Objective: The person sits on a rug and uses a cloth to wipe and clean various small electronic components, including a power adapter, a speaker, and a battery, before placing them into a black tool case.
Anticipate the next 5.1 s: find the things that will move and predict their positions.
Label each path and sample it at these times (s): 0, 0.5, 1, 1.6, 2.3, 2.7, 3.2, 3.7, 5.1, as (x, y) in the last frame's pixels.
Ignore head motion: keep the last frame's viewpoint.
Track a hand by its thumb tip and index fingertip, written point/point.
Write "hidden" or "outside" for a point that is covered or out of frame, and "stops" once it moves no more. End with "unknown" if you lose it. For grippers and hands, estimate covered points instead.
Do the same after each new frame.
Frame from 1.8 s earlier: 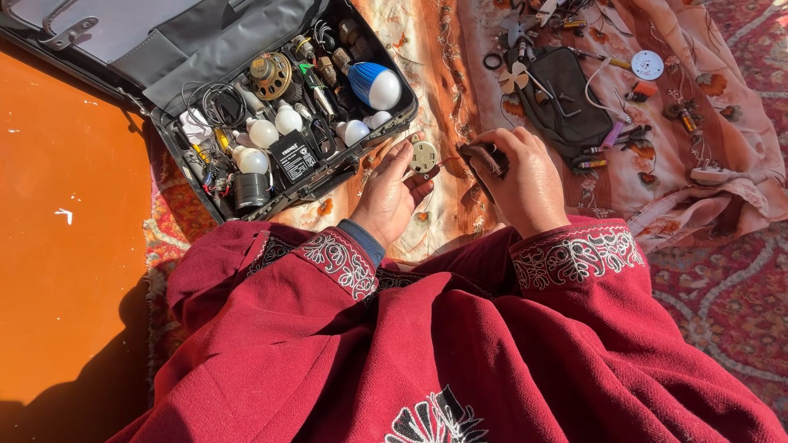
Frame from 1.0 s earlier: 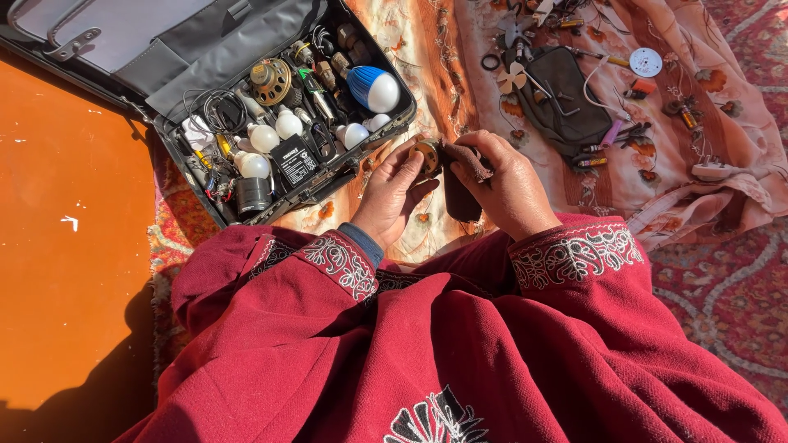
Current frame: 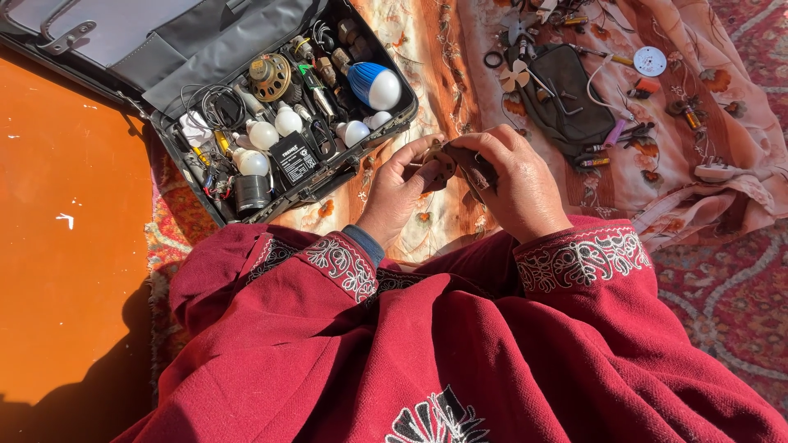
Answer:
small round metal motor: (438, 165) (420, 147) (426, 148) (428, 147) (419, 158) (406, 154) (416, 162) (427, 158) (421, 164)
dark brown cloth: (475, 170) (475, 170) (475, 174) (472, 174) (447, 195) (453, 215) (466, 188) (460, 205) (466, 202)
left hand: (439, 162)/(440, 137) (416, 148)/(415, 132) (422, 151)/(422, 139) (425, 153)/(424, 141) (409, 155)/(412, 149) (396, 142)/(401, 136) (410, 143)/(424, 148) (417, 149)/(429, 138) (409, 150)/(424, 147)
right hand: (456, 163)/(453, 143) (457, 166)/(453, 148) (453, 168)/(448, 152) (449, 161)/(445, 150) (434, 184)/(433, 160) (433, 203)/(422, 180) (455, 161)/(462, 138) (439, 188)/(439, 170) (446, 180)/(446, 162)

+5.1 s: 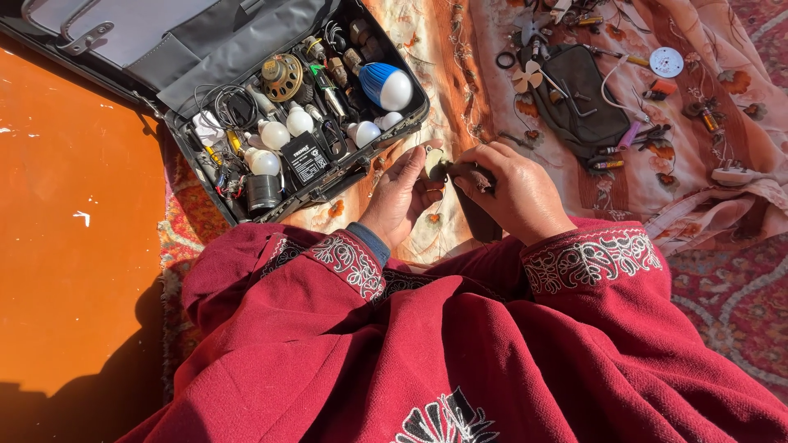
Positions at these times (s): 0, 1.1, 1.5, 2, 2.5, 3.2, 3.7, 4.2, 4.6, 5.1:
small round metal motor: (435, 165) (443, 179) (370, 153) (225, 132) hidden hidden (219, 145) stops
left hand: (421, 150)/(436, 147) (436, 192)/(450, 151) (367, 174)/(369, 140) (226, 144)/(218, 120) (231, 148)/(228, 134) (227, 150)/(225, 134) (378, 130)/(386, 111) (543, 133)/(534, 123) (536, 116)/(535, 103) (518, 94)/(524, 103)
right hand: (458, 181)/(459, 163) (441, 192)/(447, 163) (373, 162)/(379, 147) (222, 141)/(221, 119) (239, 147)/(235, 130) (248, 143)/(244, 140) (384, 131)/(385, 126) (599, 124)/(614, 113) (557, 94)/(567, 91) (529, 107)/(540, 101)

